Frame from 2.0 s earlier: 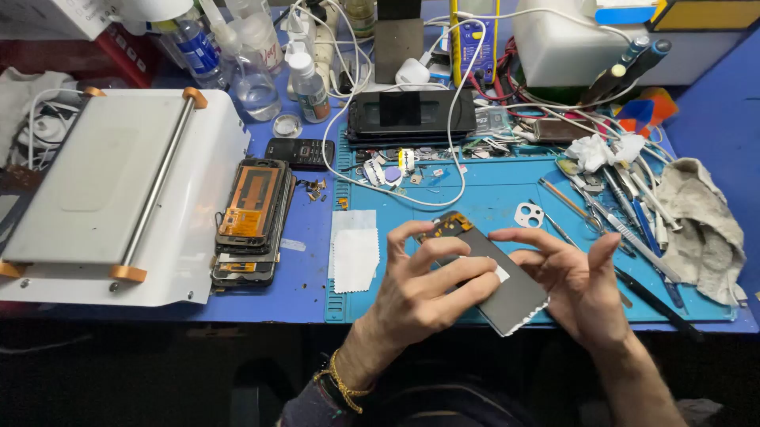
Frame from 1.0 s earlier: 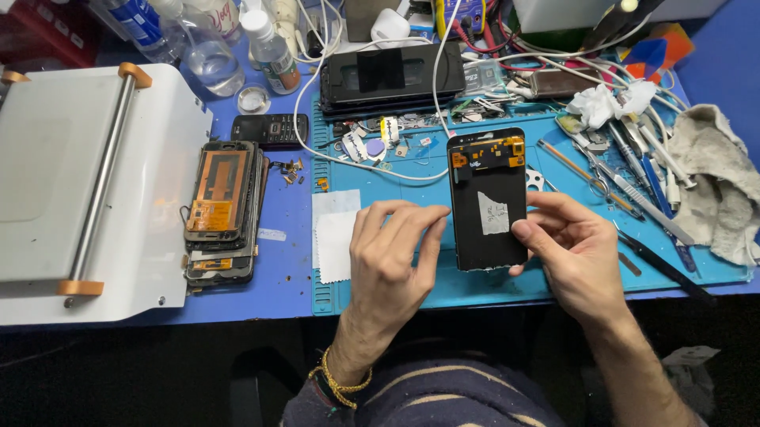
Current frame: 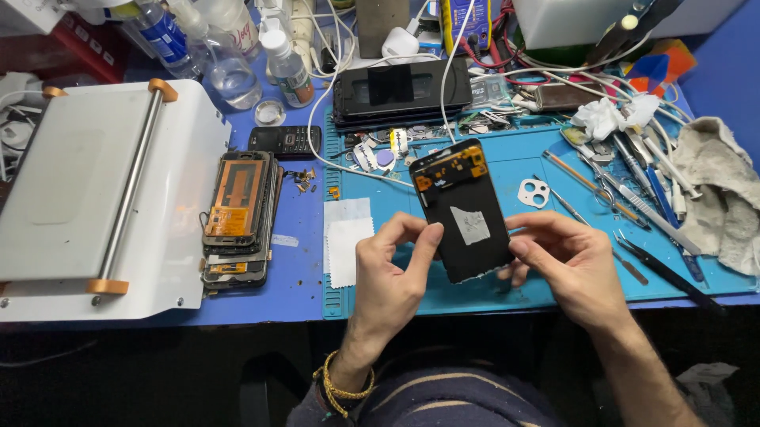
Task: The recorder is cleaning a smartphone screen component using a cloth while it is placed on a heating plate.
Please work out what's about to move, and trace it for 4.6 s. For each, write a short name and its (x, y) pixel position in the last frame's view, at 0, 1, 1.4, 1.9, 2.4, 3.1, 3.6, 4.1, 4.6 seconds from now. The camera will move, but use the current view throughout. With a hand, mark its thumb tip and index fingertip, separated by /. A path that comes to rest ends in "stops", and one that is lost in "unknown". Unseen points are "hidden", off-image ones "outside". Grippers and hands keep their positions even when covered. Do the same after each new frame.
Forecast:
black smartphone screen with orange flex cable and white sticker: (463, 211) (457, 214) (457, 215) (467, 213) (463, 215) (463, 217) (458, 222) (458, 224) (458, 230)
right hand: (514, 246)/(505, 227) (509, 244)/(502, 228) (507, 247)/(503, 231) (507, 252)/(507, 239) (506, 255)/(504, 241) (505, 256)/(505, 243) (505, 260)/(505, 250) (503, 258)/(501, 248) (500, 260)/(496, 251)

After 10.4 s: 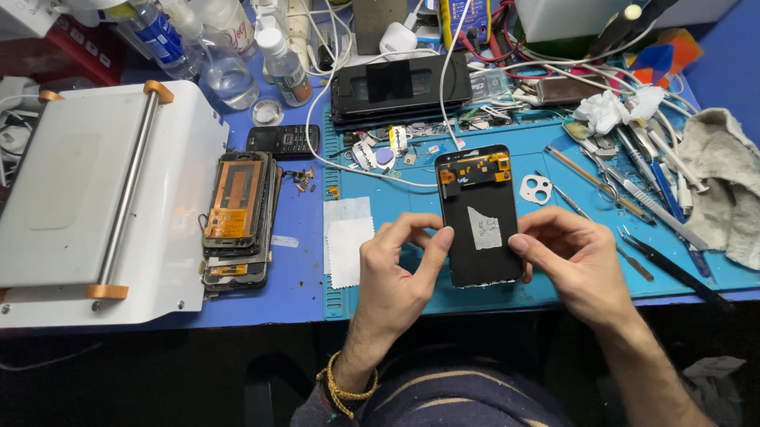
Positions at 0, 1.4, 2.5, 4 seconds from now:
black smartphone screen with orange flex cable and white sticker: (479, 216) (504, 202) (501, 203) (540, 280)
left hand: (449, 234)/(442, 228) (459, 242)/(454, 249) (436, 317)/(419, 323) (290, 350)/(289, 354)
right hand: (515, 242)/(513, 236) (517, 243)/(521, 236) (515, 258)/(518, 236) (592, 327)/(583, 295)

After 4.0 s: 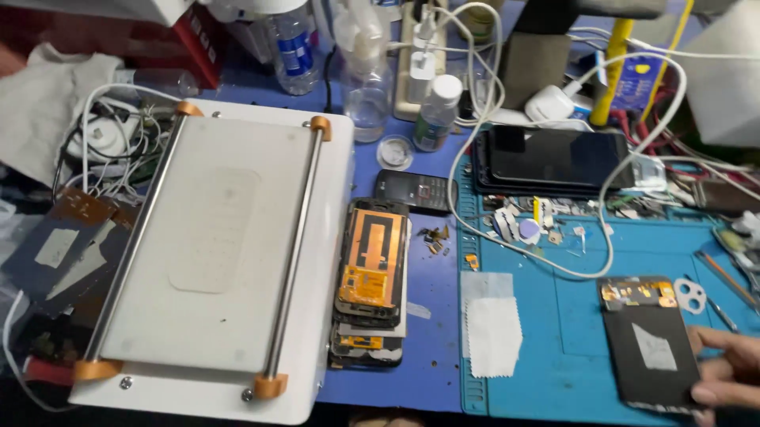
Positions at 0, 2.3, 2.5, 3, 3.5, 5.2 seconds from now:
black smartphone screen with orange flex cable and white sticker: (648, 343) (626, 320) stops
gray cleaning rag: hidden outside outside outside (160, 353) (83, 331)
left hand: (421, 411)/(421, 415) outside outside outside outside/(119, 409) outside/(99, 419)
right hand: (695, 393)/(674, 357) outside outside outside (242, 288)/(186, 248) (166, 309)/(110, 299)

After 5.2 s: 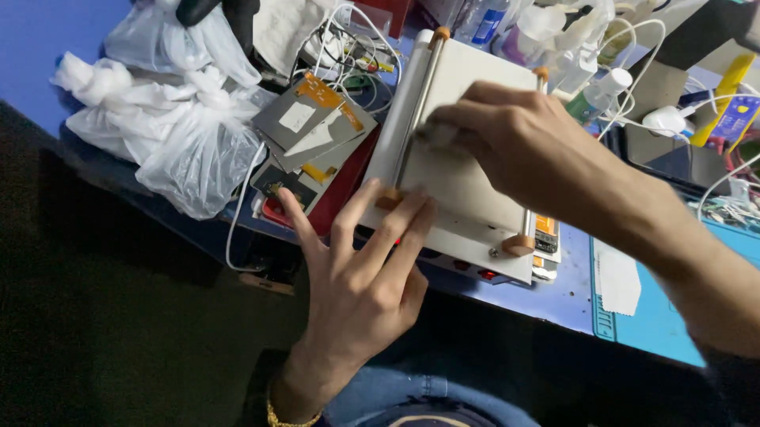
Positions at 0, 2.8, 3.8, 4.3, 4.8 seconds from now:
black smartphone screen with orange flex cable and white sticker: (741, 316) (741, 316) (731, 318) (627, 270) (504, 214)
gray cleaning rag: (445, 133) outside outside hidden hidden
right hand: (475, 149)/(433, 127) outside (721, 320)/outside unknown

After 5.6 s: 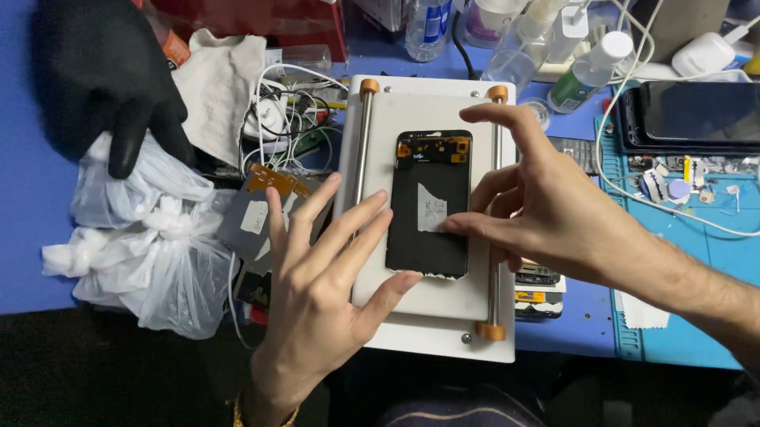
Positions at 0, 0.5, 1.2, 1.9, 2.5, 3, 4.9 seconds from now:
left hand: (416, 274)/(384, 214) (421, 264)/(396, 198) (415, 250)/(397, 197) (404, 240)/(383, 187) (410, 270)/(396, 211) (414, 274)/(402, 206) (430, 306)/(464, 260)
right hand: (454, 227)/(464, 118) (541, 245)/(517, 206) (528, 239)/(497, 197) (501, 252)/(483, 206) (487, 276)/(464, 223) (468, 270)/(462, 193) (455, 230)/(453, 209)

